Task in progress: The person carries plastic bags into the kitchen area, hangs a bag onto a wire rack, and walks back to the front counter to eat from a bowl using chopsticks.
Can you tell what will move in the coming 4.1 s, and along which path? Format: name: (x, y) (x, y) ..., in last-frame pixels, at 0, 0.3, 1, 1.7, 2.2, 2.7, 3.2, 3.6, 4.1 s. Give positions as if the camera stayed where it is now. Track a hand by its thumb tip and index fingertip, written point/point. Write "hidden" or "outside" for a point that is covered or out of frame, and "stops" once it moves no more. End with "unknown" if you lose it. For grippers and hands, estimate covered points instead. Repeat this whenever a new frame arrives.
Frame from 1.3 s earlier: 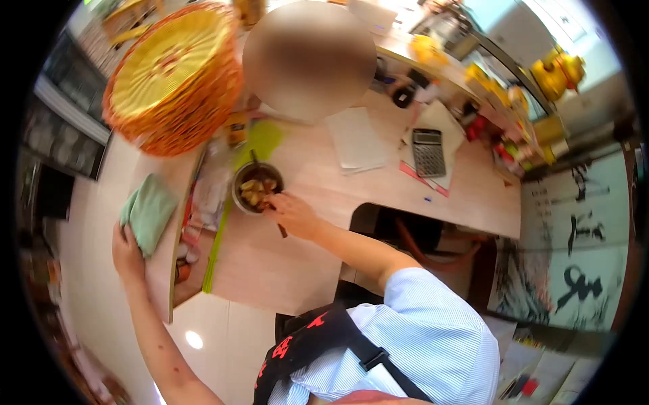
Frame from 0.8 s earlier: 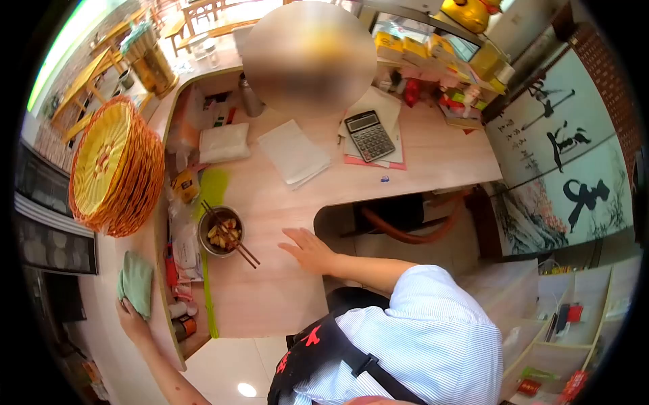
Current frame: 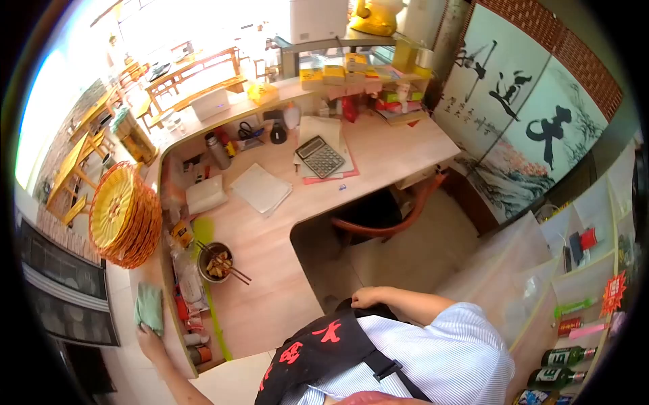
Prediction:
right hand: (351, 309)/(355, 306) (349, 308)/(351, 306) outside (502, 365)/(500, 360) (312, 291)/(304, 291) (314, 299)/(310, 296) stops

